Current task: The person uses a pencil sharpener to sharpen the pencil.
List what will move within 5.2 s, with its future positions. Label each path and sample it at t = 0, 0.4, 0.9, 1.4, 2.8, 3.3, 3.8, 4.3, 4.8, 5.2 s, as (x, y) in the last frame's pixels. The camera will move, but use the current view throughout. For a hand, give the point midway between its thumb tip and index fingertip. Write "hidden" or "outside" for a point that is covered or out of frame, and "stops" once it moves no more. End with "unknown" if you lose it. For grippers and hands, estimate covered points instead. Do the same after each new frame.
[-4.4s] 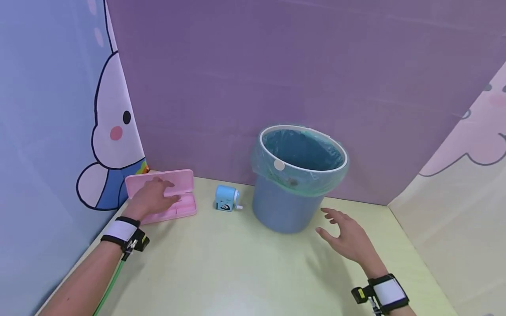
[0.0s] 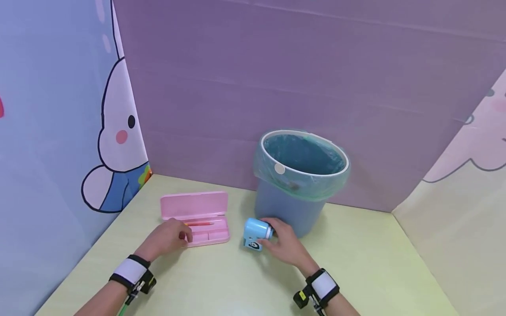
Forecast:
pink pencil case: (195, 219) (207, 221) stops
blue hand-crank pencil sharpener: (256, 233) (270, 242) (273, 250) stops
orange pencil: (198, 224) (198, 224) (198, 224) (198, 224) (219, 222) (222, 219) (238, 227) (249, 237) (254, 237) (258, 237)
left hand: (191, 237) (200, 240) (202, 239) (201, 239) (211, 222) (214, 219) (232, 228) (241, 238) unknown
right hand: (256, 227) (270, 236) (273, 242) (273, 243) (283, 239) (282, 237) (276, 239) (273, 242) stops

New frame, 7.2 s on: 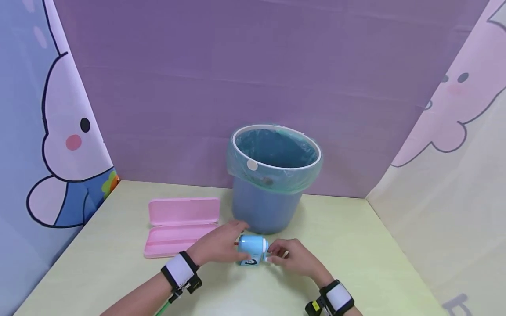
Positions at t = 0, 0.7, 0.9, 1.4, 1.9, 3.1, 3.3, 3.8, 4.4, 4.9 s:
left hand: (248, 238) (254, 249) (254, 249) (253, 249) (253, 249) (253, 252) stops
right hand: (265, 251) (265, 261) (264, 261) (266, 263) (269, 261) (269, 246) (268, 240) (266, 235) stops

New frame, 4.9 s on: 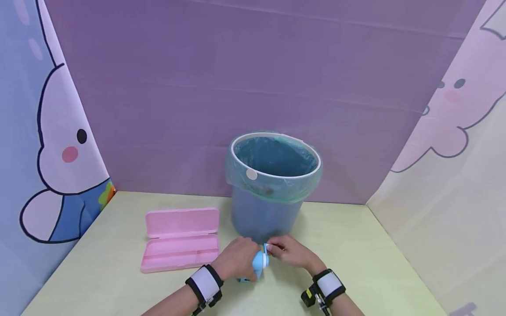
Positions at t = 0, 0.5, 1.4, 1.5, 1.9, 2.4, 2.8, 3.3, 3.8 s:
right hand: (265, 246) (266, 250) (266, 265) (266, 266) (267, 274) (268, 280) (269, 278) (271, 275) (272, 272)

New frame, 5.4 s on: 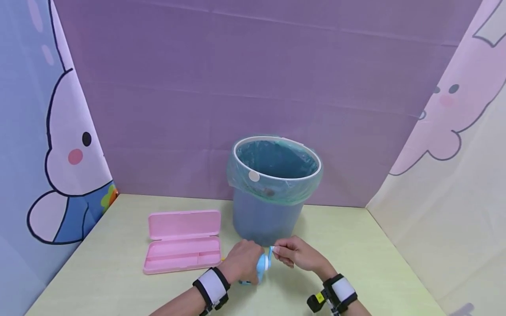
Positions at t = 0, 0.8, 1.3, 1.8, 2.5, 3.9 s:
right hand: (273, 249) (270, 245) (269, 245) (267, 247) (268, 252) (268, 261)

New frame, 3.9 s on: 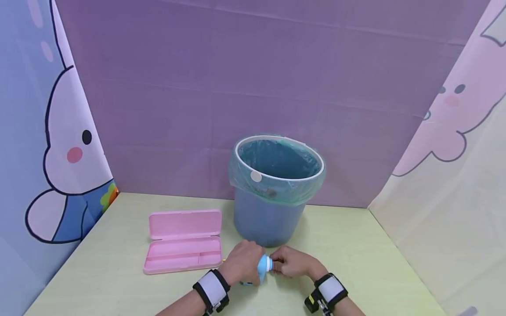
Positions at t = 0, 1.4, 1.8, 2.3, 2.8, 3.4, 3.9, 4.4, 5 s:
right hand: (269, 262) (270, 279) (271, 282) (272, 282) (275, 279) (275, 272) (276, 268) (275, 263) (275, 255)

